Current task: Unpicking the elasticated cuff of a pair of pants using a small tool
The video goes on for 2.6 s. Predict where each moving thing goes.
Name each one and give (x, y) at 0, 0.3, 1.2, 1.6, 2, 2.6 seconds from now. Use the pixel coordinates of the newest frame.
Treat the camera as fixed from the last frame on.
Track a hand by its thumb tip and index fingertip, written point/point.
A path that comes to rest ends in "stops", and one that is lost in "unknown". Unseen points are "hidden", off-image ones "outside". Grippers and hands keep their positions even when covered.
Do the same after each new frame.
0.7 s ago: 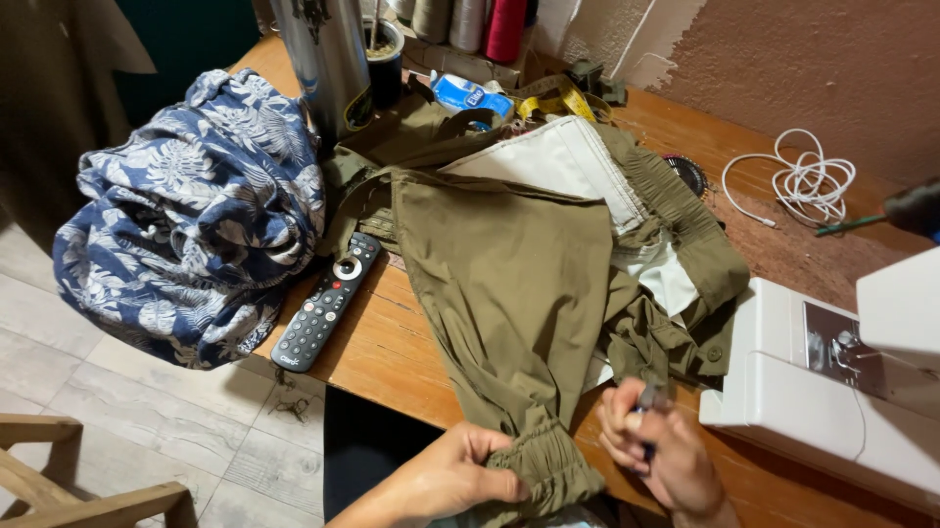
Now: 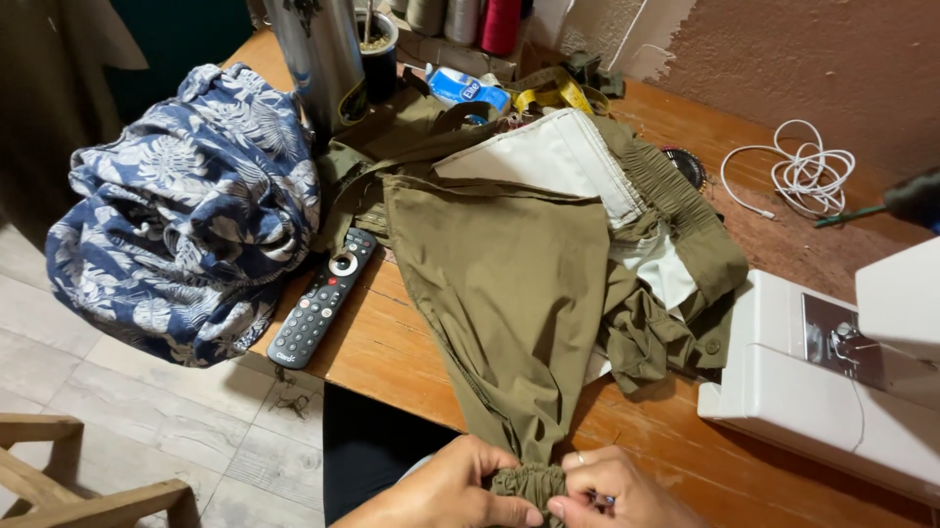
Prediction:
small blue-handled unpicking tool: (601, 502) (609, 472) (643, 494) (654, 417) (630, 417) hidden
left hand: (539, 517)/(513, 515) (510, 524)/(521, 506) (546, 486)/(531, 495) (544, 511)/(529, 483) (537, 489)/(535, 465) (542, 439)/(534, 459)
right hand: (550, 502)/(605, 506) (560, 475)/(614, 485) (580, 460)/(577, 450) (619, 392)/(614, 389) (588, 394)/(591, 391) (583, 456)/(574, 463)

